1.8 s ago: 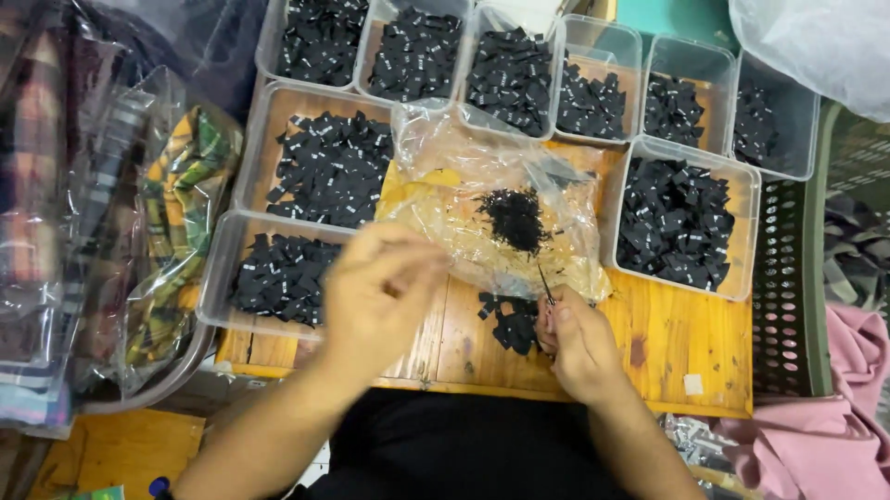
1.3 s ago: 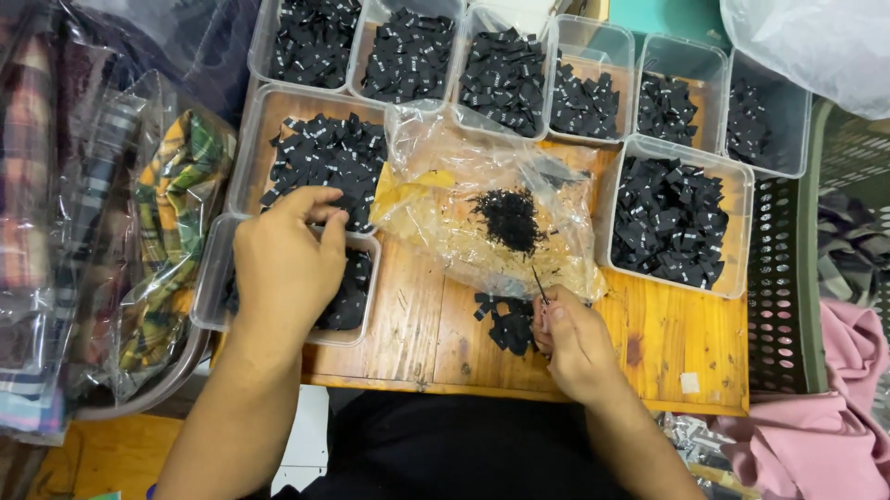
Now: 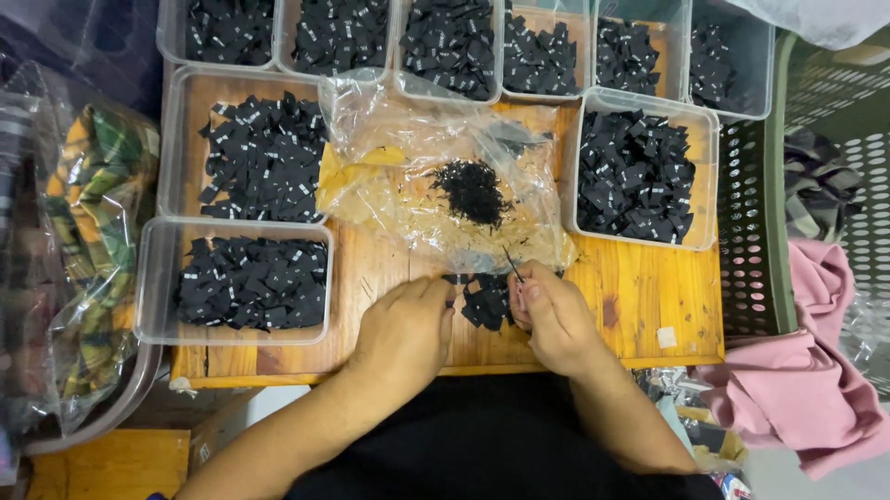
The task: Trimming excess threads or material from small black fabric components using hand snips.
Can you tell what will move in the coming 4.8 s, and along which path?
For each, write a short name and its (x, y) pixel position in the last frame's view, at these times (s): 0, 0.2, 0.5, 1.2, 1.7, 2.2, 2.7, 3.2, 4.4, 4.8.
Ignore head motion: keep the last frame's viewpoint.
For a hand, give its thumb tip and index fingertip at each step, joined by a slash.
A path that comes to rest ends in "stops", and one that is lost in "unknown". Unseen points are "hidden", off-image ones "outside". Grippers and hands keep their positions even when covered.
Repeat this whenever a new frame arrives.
pink-handled thread snips: (521, 282) (529, 278) (539, 280) (550, 260) (539, 253) (518, 258) (494, 272) (487, 273) (482, 272) (480, 266)
small black fabric label: (451, 279) (469, 281) (503, 285) (499, 268) (487, 257) (476, 244) (467, 251) (469, 255) (468, 254) (466, 247)
left hand: (452, 311)/(450, 300) (466, 314)/(468, 283) (490, 296)/(486, 260) (487, 270)/(490, 236) (484, 263)/(493, 246) (467, 249)/(475, 238) (460, 257)/(470, 240) (462, 260)/(467, 249) (461, 254)/(465, 249) (461, 249)/(465, 247)
right hand: (532, 279)/(514, 311) (527, 287)/(513, 299) (503, 291)/(509, 279) (513, 258)/(511, 255) (502, 258)/(500, 253) (532, 257)/(504, 282) (504, 276)/(489, 288) (493, 274)/(481, 284) (494, 267)/(477, 287) (493, 264)/(481, 287)

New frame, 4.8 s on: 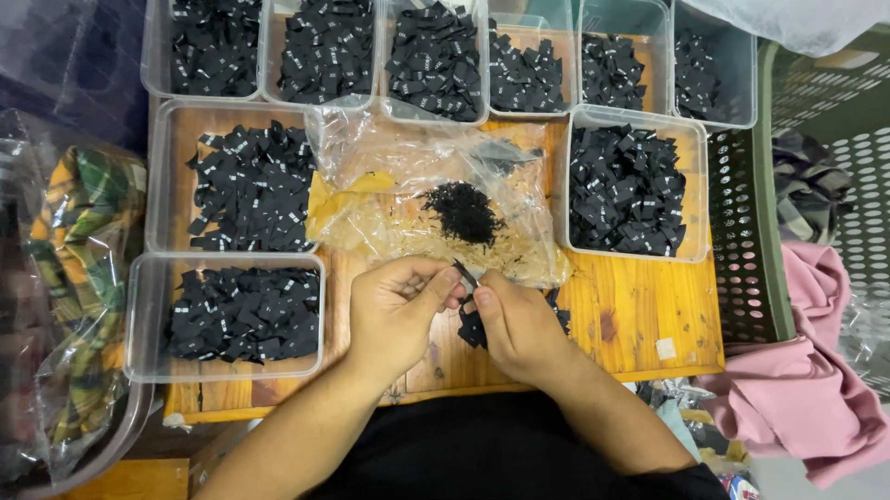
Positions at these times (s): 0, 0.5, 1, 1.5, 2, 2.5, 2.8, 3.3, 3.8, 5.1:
pink-handled thread snips: (474, 286) (474, 282) (491, 276) (516, 291) (518, 293) (515, 300) (525, 286) (525, 282) (522, 279) (485, 292)
small black fabric label: (459, 268) (458, 264) (461, 265) (472, 276) (470, 277) (466, 273) (470, 276) (479, 283) (475, 274) (468, 277)
left hand: (454, 271)/(458, 269) (453, 268)/(457, 268) (457, 269)/(462, 259) (470, 284)/(473, 263) (474, 282)/(471, 270) (467, 280)/(470, 270) (467, 281)/(473, 277) (479, 286)/(485, 277) (472, 282)/(474, 269) (462, 280)/(466, 274)
right hand: (487, 285)/(476, 307) (484, 283)/(478, 306) (511, 277)/(486, 301) (487, 289)/(481, 269) (488, 285)/(484, 279) (483, 292)/(477, 286) (490, 283)/(487, 272) (489, 282)/(488, 276) (498, 284)/(496, 270) (492, 298)/(482, 297)

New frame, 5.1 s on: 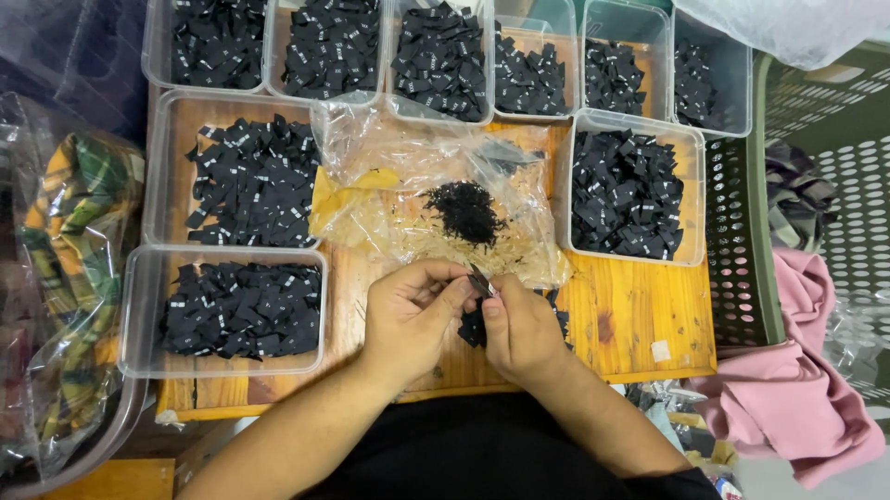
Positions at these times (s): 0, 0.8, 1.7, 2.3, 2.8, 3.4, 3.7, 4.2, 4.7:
pink-handled thread snips: (488, 293) (487, 292) (486, 290) (502, 273) (506, 278) (504, 284) (503, 285) (502, 287) (490, 295)
small black fabric label: (473, 278) (472, 278) (469, 273) (466, 266) (463, 261) (436, 282) (428, 283) (417, 266) hidden
left hand: (467, 281)/(470, 275) (466, 280)/(469, 276) (465, 278)/(466, 279) (455, 266)/(468, 257) (432, 263)/(463, 252) (422, 297)/(441, 267) (425, 305)/(433, 268) (407, 281)/(418, 263) (390, 78)/(408, 61)
right hand: (495, 299)/(484, 299) (493, 296)/(483, 301) (493, 295)/(489, 302) (523, 277)/(501, 304) (528, 272)/(504, 307) (524, 277)/(509, 316) (521, 280)/(505, 319) (519, 284)/(505, 322) (495, 299)/(491, 323)

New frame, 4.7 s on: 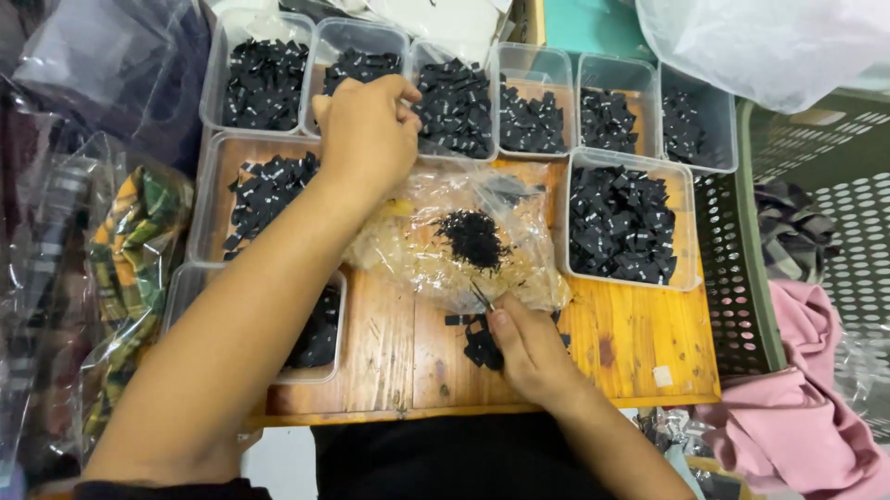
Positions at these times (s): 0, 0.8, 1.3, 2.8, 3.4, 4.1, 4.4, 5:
pink-handled thread snips: (492, 310) (519, 295) (527, 303) (524, 299) (492, 305) (483, 310) stops
small black fabric label: (452, 319) (452, 319) hidden (483, 301) (464, 291) stops
left hand: (406, 118)/(422, 104) (471, 161)/(473, 138) (455, 334)/(458, 326) (488, 314)/(488, 295) (462, 291)/(465, 279) (462, 298)/(466, 291) stops
right hand: (496, 313)/(493, 337) (531, 301)/(523, 335) (543, 302)/(511, 330) (495, 302)/(493, 298) (498, 308)/(484, 313) (487, 312)/(480, 319) stops

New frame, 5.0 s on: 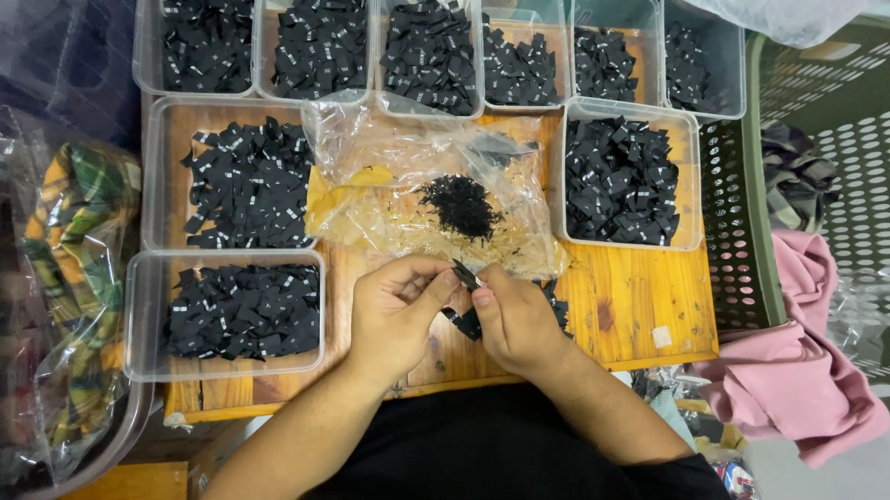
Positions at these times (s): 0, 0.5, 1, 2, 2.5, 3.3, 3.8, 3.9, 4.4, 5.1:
pink-handled thread snips: (476, 286) (473, 283) (477, 279) (478, 279) (475, 284) (475, 283) (497, 270) (513, 278) (489, 286) (484, 288)
right hand: (485, 283)/(473, 294) (482, 286)/(476, 296) (485, 280)/(477, 291) (487, 279)/(480, 295) (485, 283)/(480, 299) (484, 285)/(482, 299) (502, 277)/(488, 282) (483, 281)/(488, 267) (493, 287)/(482, 295) (492, 289)/(486, 299)

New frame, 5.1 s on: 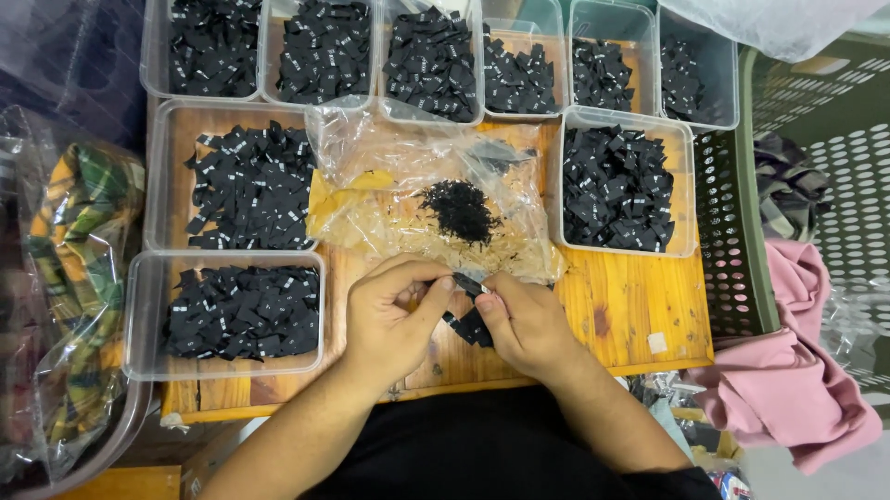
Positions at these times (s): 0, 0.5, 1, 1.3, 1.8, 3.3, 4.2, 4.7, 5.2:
pink-handled thread snips: (481, 292) (486, 285) (515, 280) (529, 267) (543, 265) (507, 291) (525, 274) (497, 292) (484, 296)
small black fabric label: (456, 276) (455, 275) (470, 285) (478, 277) (486, 267) (468, 280) (475, 275) (467, 277) (465, 278)
left hand: (449, 276)/(454, 271) (449, 277)/(451, 272) (475, 298)/(469, 258) (464, 277)/(459, 250) (474, 286)/(469, 268) (462, 285)/(462, 277) (477, 289)/(480, 268) (460, 283)/(468, 274) (456, 282)/(465, 278)
right hand: (488, 293)/(482, 302) (490, 289)/(485, 296) (479, 283)/(476, 266) (495, 272)/(491, 267) (512, 267)/(507, 262) (476, 290)/(475, 282) (489, 277)/(484, 271) (506, 294)/(483, 309) (488, 298)/(477, 298)

